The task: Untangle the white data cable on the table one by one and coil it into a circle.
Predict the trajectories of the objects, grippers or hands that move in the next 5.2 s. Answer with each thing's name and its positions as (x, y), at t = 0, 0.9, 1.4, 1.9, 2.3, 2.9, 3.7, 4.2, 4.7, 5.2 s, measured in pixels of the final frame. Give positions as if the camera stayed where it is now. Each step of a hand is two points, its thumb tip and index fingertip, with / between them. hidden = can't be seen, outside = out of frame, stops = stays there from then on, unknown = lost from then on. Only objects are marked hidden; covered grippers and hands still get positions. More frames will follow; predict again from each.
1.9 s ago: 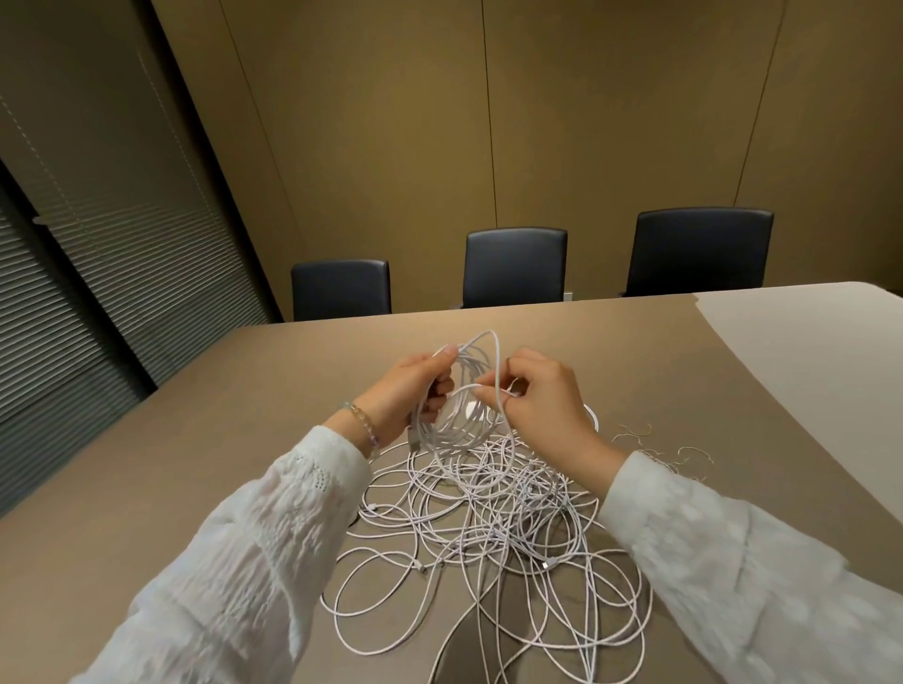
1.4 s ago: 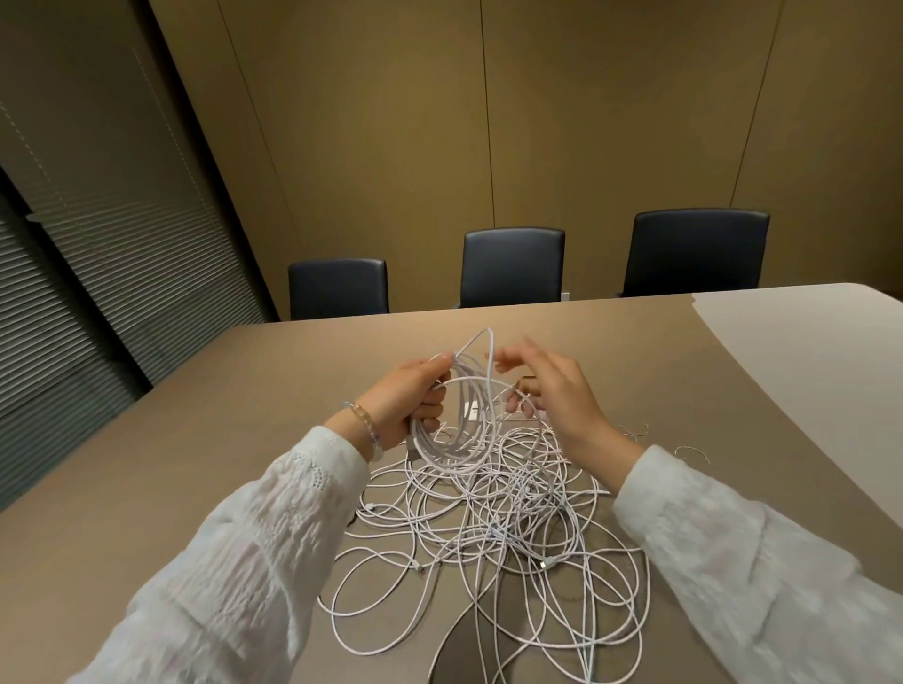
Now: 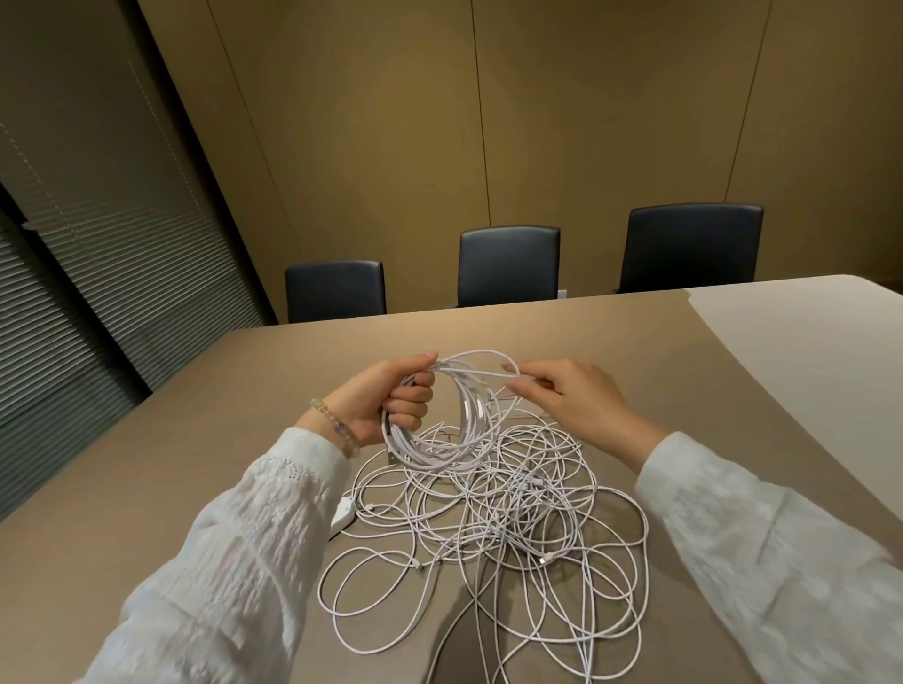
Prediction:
white data cable: (442, 413) (450, 416) (470, 413) (478, 412) (419, 359) (406, 422) (455, 436) (459, 433) (453, 408) (431, 367)
left hand: (436, 357)/(415, 381) (455, 359)/(429, 384) (460, 353)/(438, 384) (461, 350)/(430, 383) (390, 302)/(365, 341) (400, 356)/(365, 387) (463, 357)/(436, 379) (466, 383)/(436, 405) (447, 342)/(412, 374) (411, 296)/(374, 340)
right hand: (504, 380)/(496, 362) (522, 351)/(503, 381) (482, 391)/(474, 395) (497, 359)/(487, 395) (488, 420)/(476, 474) (482, 391)/(481, 399) (446, 393)/(437, 389) (451, 390)/(446, 392) (503, 361)/(471, 400) (503, 506)/(492, 514)

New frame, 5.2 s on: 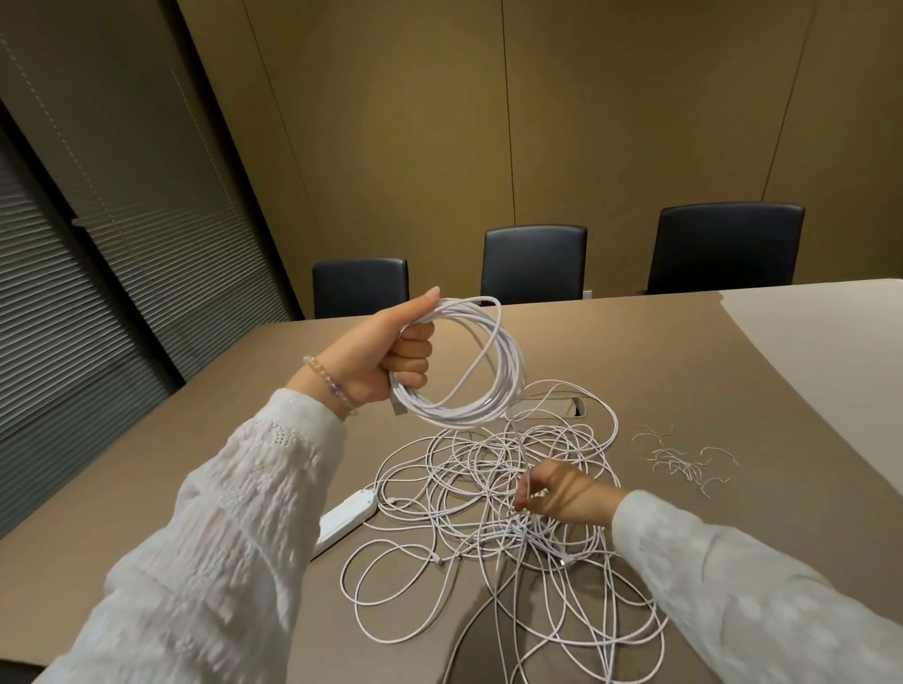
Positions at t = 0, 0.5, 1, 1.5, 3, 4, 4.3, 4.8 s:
white data cable: (457, 364) (455, 404) (483, 434) (486, 441) (512, 401) (652, 410) (702, 418) (743, 482)
left hand: (441, 292)/(403, 335) (446, 335)/(414, 372) (489, 370)/(465, 402) (492, 371)/(459, 401) (472, 368)/(461, 400) (658, 381)/(643, 387) (678, 389)/(680, 405) (740, 445)/(731, 440)
right hand: (526, 504)/(514, 512) (507, 441)/(508, 442) (485, 370)/(475, 380) (473, 401)/(470, 407) (548, 424)/(542, 411) (654, 412)/(647, 395) (706, 398)/(715, 402) (745, 450)/(713, 409)

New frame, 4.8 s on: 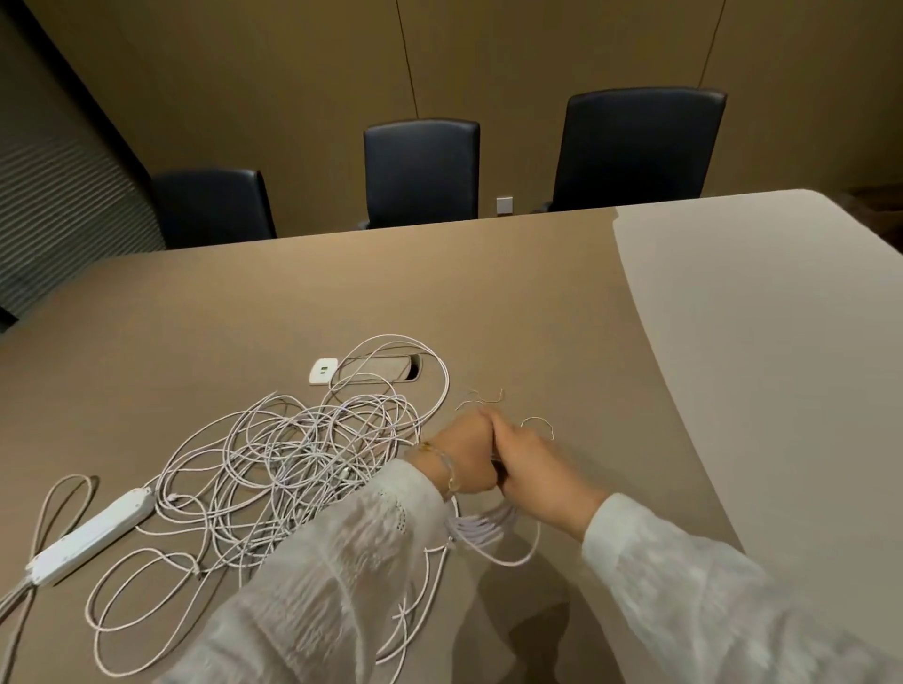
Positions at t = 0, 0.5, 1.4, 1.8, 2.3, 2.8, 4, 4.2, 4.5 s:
white data cable: (485, 508) (506, 486) (479, 518) (481, 517) (489, 516) (499, 529) (492, 569) (486, 588) (485, 611)
white twist tie: hidden hidden (511, 462) (530, 450) (501, 511) hidden (502, 501) (494, 510) (493, 525)
left hand: (492, 463)/(492, 450) (517, 453)/(508, 461) (463, 458)/(466, 498) (466, 455)/(470, 494) (480, 451)/(481, 490) (484, 459)/(492, 500) (506, 508)/(496, 530) (496, 519)/(482, 541) (494, 527)/(503, 560)
right hand: (499, 466)/(479, 411) (532, 451)/(525, 443) (503, 475)/(513, 478) (530, 469)/(529, 471) (516, 526)/(517, 531) (522, 507)/(503, 489) (511, 508)/(509, 486) (507, 518)/(507, 504) (498, 528)/(498, 531)

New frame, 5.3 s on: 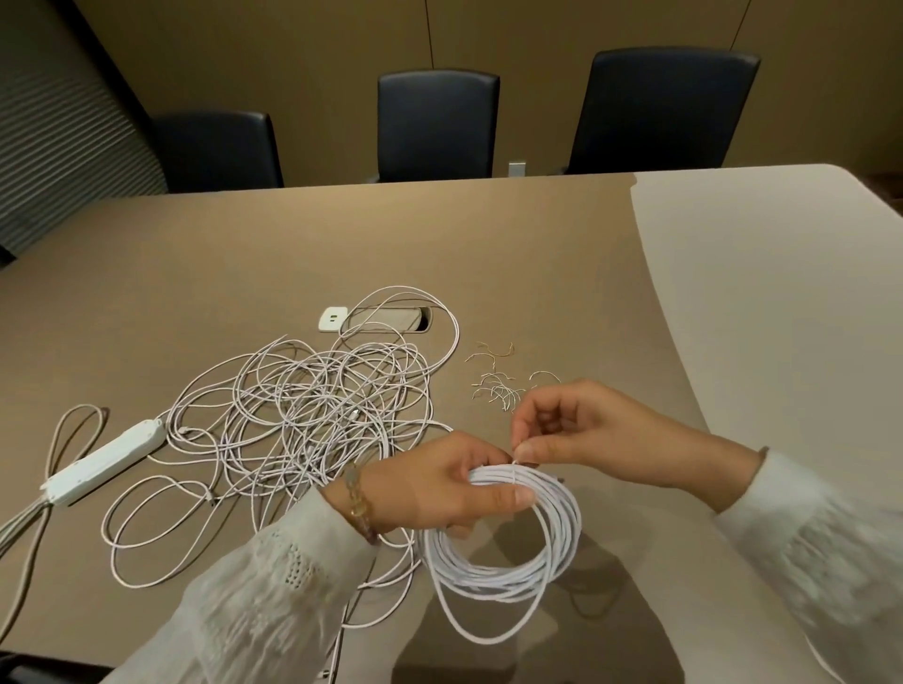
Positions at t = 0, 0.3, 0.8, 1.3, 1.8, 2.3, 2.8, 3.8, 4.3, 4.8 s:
white data cable: (502, 536) (505, 544) (504, 473) (514, 469) (517, 508) (532, 457) (512, 461) (499, 494) (489, 462) (485, 452)
white twist tie: (515, 465) (515, 464) (519, 444) (527, 428) (527, 445) hidden hidden hidden hidden hidden
left hand: (533, 497)/(514, 517) (531, 490)/(491, 505) (532, 456)/(503, 474) (541, 446)/(526, 463) (551, 473)/(537, 387) (533, 464)/(510, 407) (495, 431)/(487, 449) (507, 473)/(495, 471) (497, 421)/(472, 437) (484, 405)/(466, 429)
right hand: (517, 454)/(518, 449) (516, 462)/(515, 455) (521, 429)/(518, 430) (521, 416)/(518, 412) (525, 443)/(511, 440) (550, 401)/(557, 420) (548, 429)/(538, 439) (496, 443)/(476, 417) (510, 429)/(482, 396) (498, 406)/(493, 399)

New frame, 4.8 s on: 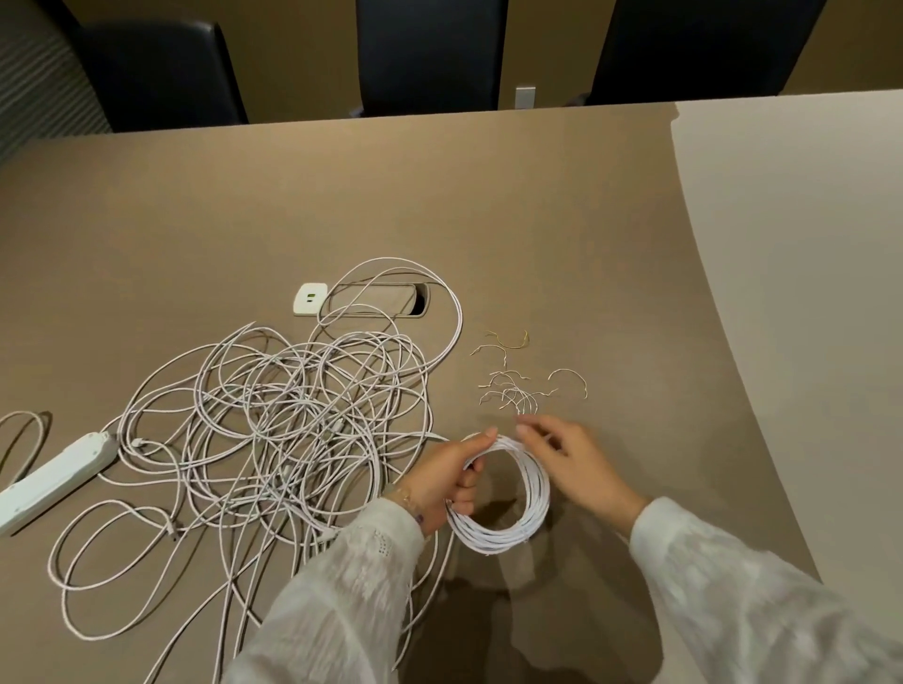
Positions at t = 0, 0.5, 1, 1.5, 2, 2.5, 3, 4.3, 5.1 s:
white data cable: (498, 495) (516, 454) (522, 449) (550, 481) (564, 528) (611, 599) outside outside (610, 637)
white twist tie: (570, 371) (560, 371) (582, 394) (556, 446) (559, 469) (598, 495) (634, 560) outside (607, 540)
left hand: (497, 431)/(475, 465) (508, 409)/(498, 435) (507, 405)/(504, 434) (534, 420)/(526, 450) (538, 446)/(539, 474) (587, 496)/(579, 504) (634, 577)/(632, 577) outside (632, 579)/(611, 528)
right hand: (514, 432)/(507, 419) (565, 379)/(558, 367) (581, 378)/(580, 377) (555, 457)/(549, 441) (559, 485)/(556, 489) (602, 502)/(604, 501) (623, 543)/(636, 535) outside (606, 523)/(605, 509)

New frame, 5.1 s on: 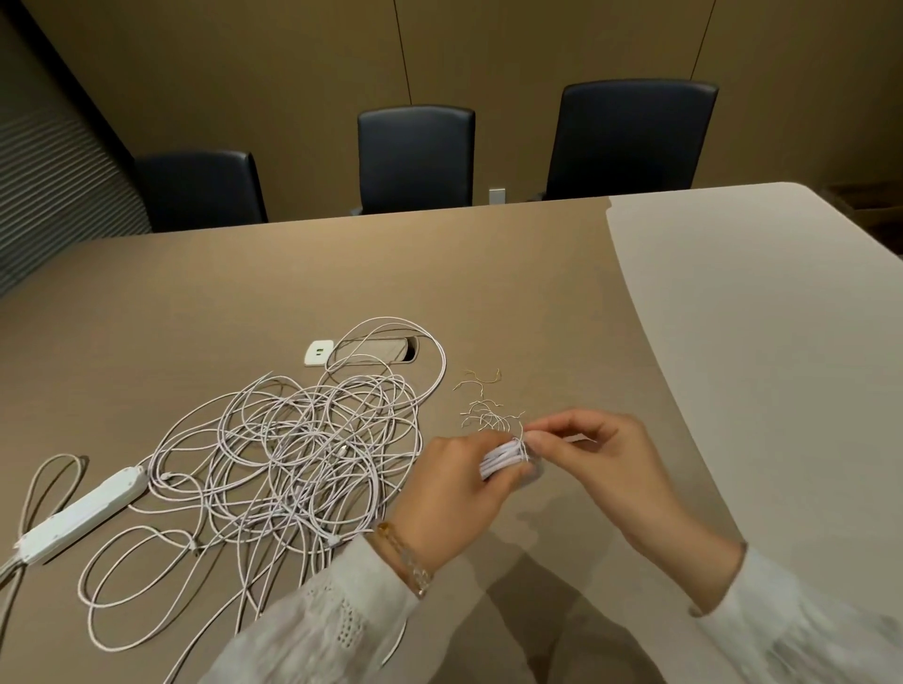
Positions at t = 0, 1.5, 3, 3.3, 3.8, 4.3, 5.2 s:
white data cable: (509, 460) (574, 534) (261, 605) stops
white data cable: hidden (348, 525) (261, 492) (131, 459) (88, 449) (155, 435) (275, 534)
left hand: (538, 461)/(532, 447) (524, 553)/(523, 541) (218, 474)/(227, 497) outside (53, 439)/(81, 457) (86, 431)/(109, 445) (203, 544)/(208, 552)
right hand: (526, 439)/(524, 429) (590, 535)/(589, 521) (269, 526)/(259, 504) (222, 546)/(188, 547) (123, 483)/(107, 472) (135, 447)/(155, 451) (308, 558)/(328, 529)

